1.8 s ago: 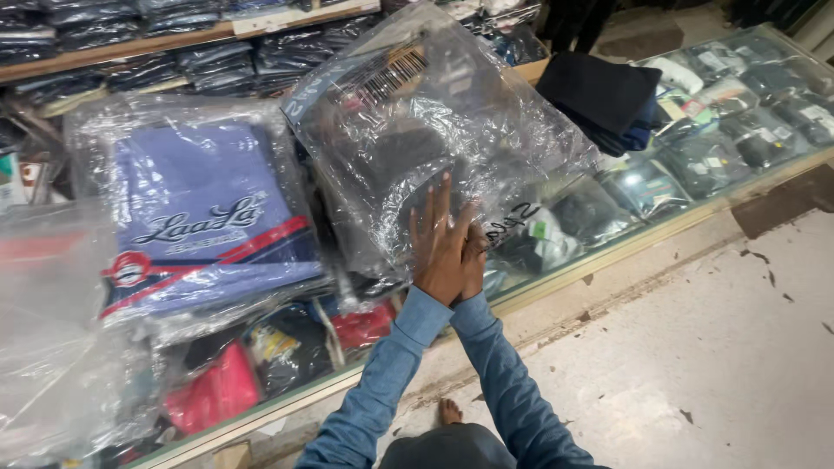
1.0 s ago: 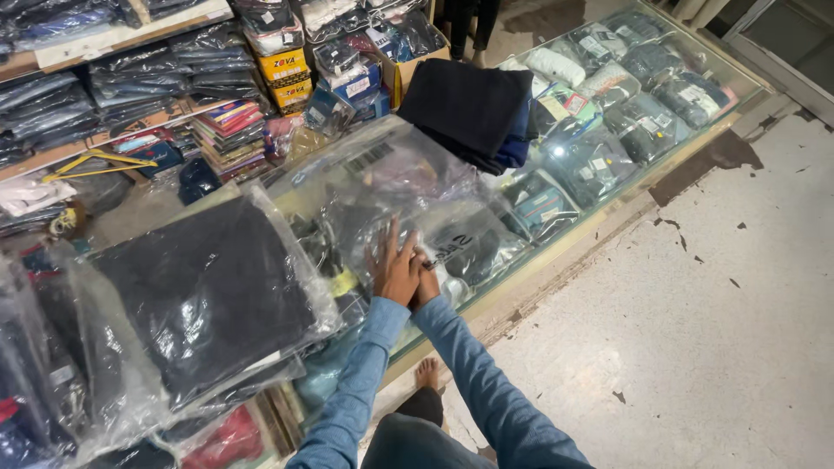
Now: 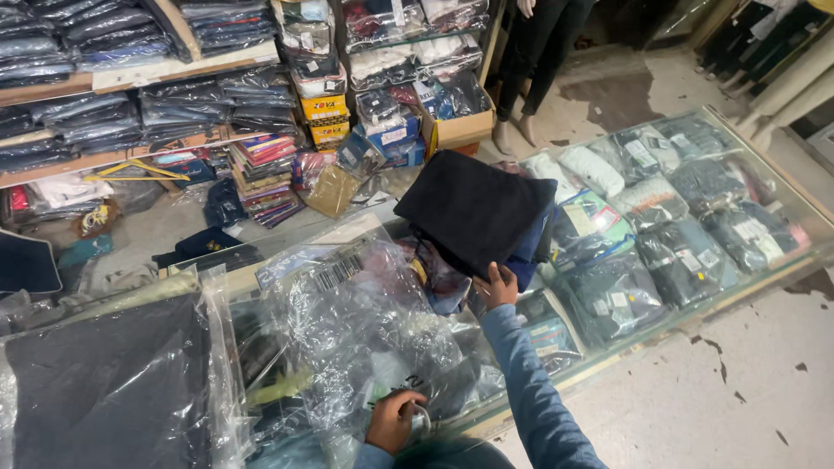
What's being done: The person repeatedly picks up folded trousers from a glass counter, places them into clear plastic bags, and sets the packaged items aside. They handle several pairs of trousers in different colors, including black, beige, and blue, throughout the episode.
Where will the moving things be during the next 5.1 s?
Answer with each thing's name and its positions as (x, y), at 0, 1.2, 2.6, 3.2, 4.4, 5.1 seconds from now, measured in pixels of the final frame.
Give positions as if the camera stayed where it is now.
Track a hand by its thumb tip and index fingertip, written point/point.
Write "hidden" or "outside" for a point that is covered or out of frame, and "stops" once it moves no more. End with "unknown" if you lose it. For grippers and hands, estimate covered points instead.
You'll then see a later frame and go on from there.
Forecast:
clear plastic bag with barcode: (358, 326) (362, 296) (359, 324) (342, 308) (242, 238) (304, 216)
folded black trousers with white stitching: (473, 208) (514, 207) (478, 313) (456, 392) (458, 356) (498, 271)
left hand: (411, 401)/(420, 396) (449, 233)/(446, 225) (390, 389)/(386, 365) (373, 348)/(369, 346) (287, 292)/(287, 287) (371, 324)/(360, 321)
right hand: (496, 261)/(501, 263) (539, 188)/(527, 171) (490, 333)/(481, 320) (491, 392)/(465, 373) (506, 366)/(492, 350) (510, 315)/(505, 291)

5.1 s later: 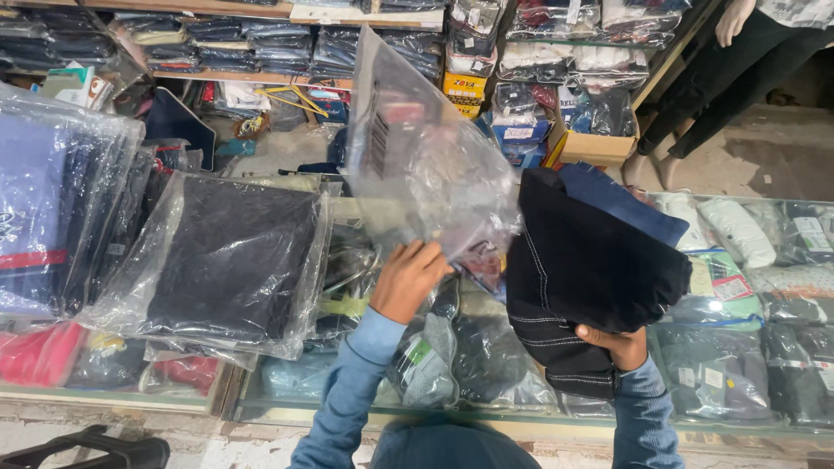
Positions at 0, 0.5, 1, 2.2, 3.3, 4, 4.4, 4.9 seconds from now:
clear plastic bag with barcode: (424, 163) (403, 258) (425, 261) (437, 197) (433, 276) (412, 292) (405, 289) (413, 290)
folded black trousers with white stitching: (586, 280) (512, 334) (488, 358) (457, 287) (423, 251) (404, 262) stops
left hand: (446, 276)/(437, 269) (443, 315)/(435, 309) (446, 315)/(447, 302) (493, 310)/(507, 293) (438, 317)/(451, 319) (386, 362)/(384, 357) (396, 373)/(381, 353) (401, 382)/(389, 358)
right hand: (578, 331)/(582, 306) (536, 370)/(522, 345) (519, 380)/(491, 351) (481, 331)/(482, 316) (428, 293)/(443, 258) (396, 337)/(386, 306) (420, 378)/(424, 356) (472, 337)/(469, 321)

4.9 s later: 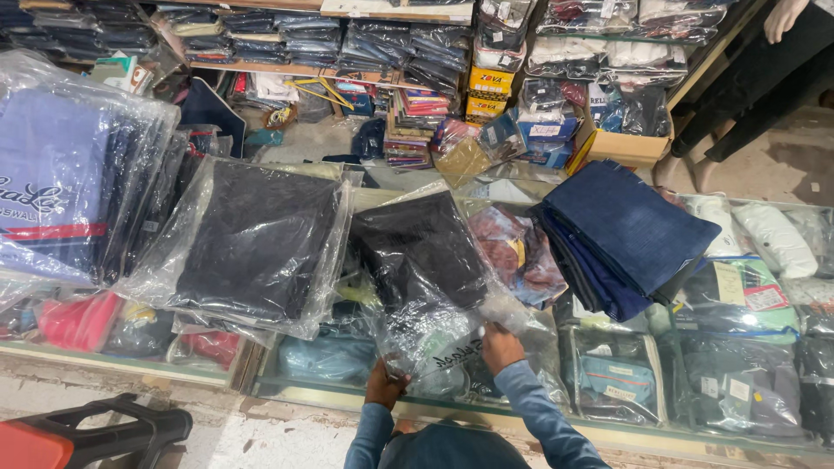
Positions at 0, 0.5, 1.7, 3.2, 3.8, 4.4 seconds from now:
folded black trousers with white stitching: (417, 254) (416, 249) (413, 283) (427, 285) (430, 288) (426, 294)
maroon patterned cloth: (515, 251) (515, 251) (515, 251) (524, 250) (414, 260) (408, 258)
left hand: (412, 376)/(401, 352) (409, 378)/(398, 355) (372, 358)/(385, 349) (380, 340)/(348, 336) (423, 369)/(397, 349) (417, 364)/(391, 340)
right hand: (484, 336)/(482, 319) (468, 308)/(471, 298) (478, 341)/(481, 316) (509, 272)/(524, 242) (410, 307)/(400, 295) (427, 306)/(405, 291)

